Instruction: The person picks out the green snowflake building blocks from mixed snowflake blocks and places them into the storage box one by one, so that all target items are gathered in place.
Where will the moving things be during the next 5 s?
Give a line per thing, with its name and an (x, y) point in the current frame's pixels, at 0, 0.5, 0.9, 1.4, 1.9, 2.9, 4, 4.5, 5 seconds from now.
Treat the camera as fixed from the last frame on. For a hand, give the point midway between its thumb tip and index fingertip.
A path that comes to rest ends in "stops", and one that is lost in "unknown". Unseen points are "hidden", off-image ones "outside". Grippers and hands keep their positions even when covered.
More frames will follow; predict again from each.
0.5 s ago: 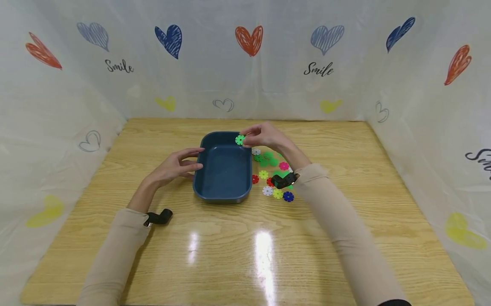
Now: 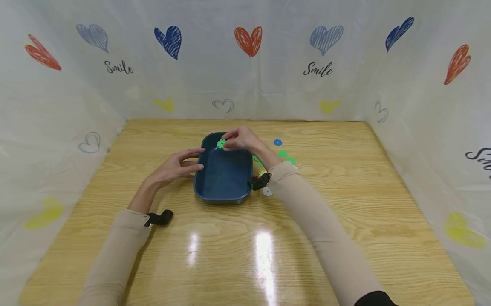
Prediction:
green snowflake block: (222, 144) (218, 147) (217, 151) stops
right hand: (219, 142) (216, 145) (215, 150) (215, 153) (216, 152) (244, 135) (292, 159) (290, 161) (290, 162)

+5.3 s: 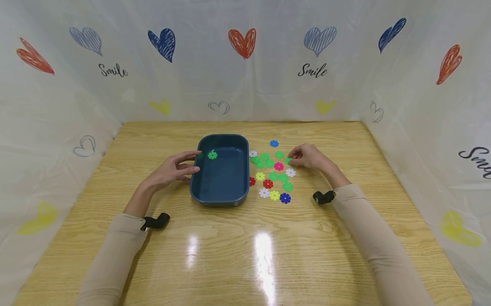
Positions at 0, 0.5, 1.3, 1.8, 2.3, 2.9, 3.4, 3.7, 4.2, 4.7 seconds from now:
green snowflake block: (288, 161) (289, 160) (286, 160) (285, 160) (284, 160) (281, 157) (268, 148) (255, 143) (231, 144) (218, 151)
right hand: (287, 162) (288, 163) (288, 161) (287, 158) (286, 157) (282, 153) (268, 143) (256, 139) (231, 139) (217, 146)

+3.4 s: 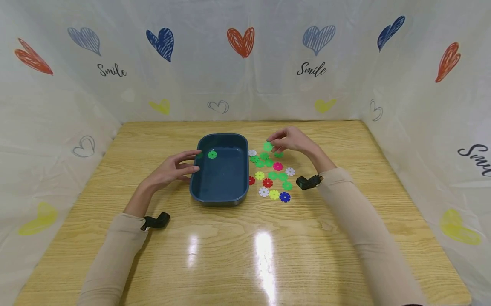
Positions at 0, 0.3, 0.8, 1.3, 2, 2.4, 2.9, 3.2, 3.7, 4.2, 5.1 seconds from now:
green snowflake block: (268, 147) (254, 142) (231, 143) (218, 150) (214, 158) (212, 162) stops
right hand: (268, 142) (255, 138) (230, 139) (216, 146) (213, 156) (212, 158) (214, 150) (228, 142) (270, 143) (281, 152) (276, 154)

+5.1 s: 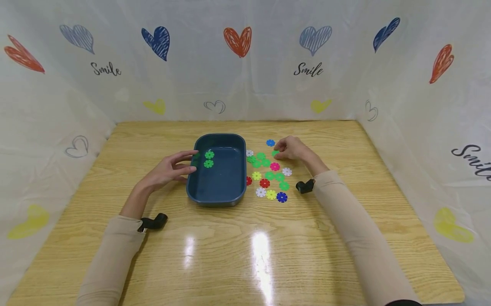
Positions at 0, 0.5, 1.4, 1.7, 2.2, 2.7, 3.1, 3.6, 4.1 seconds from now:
green snowflake block: (275, 153) (275, 153) (276, 152) (276, 152) (277, 153) (278, 149) (277, 149) (269, 142) (251, 139)
right hand: (273, 154) (274, 155) (272, 152) (274, 150) (274, 150) (273, 152) (273, 151) (264, 143) (244, 142)

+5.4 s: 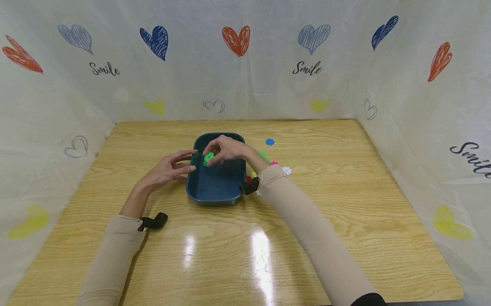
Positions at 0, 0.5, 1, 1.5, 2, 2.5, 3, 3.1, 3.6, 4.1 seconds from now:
green snowflake block: (209, 157) (206, 159) (206, 166) (206, 170) stops
right hand: (201, 161) (199, 163) (200, 170) (200, 172) (200, 173) (204, 155) (248, 143) (257, 146) (267, 156) (259, 155)

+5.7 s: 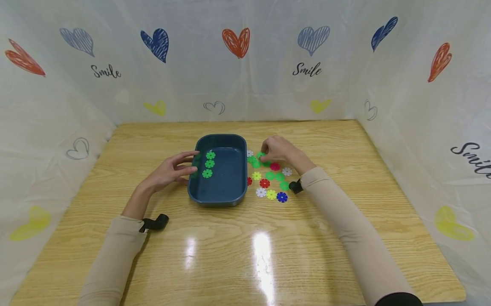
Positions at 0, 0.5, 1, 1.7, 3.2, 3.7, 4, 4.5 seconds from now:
green snowflake block: (261, 156) (262, 154) (260, 149) (251, 143) (206, 169) (203, 170) (201, 172) (202, 175)
right hand: (259, 157) (260, 155) (260, 150) (249, 145) (203, 171) (200, 171) (199, 173) (200, 175)

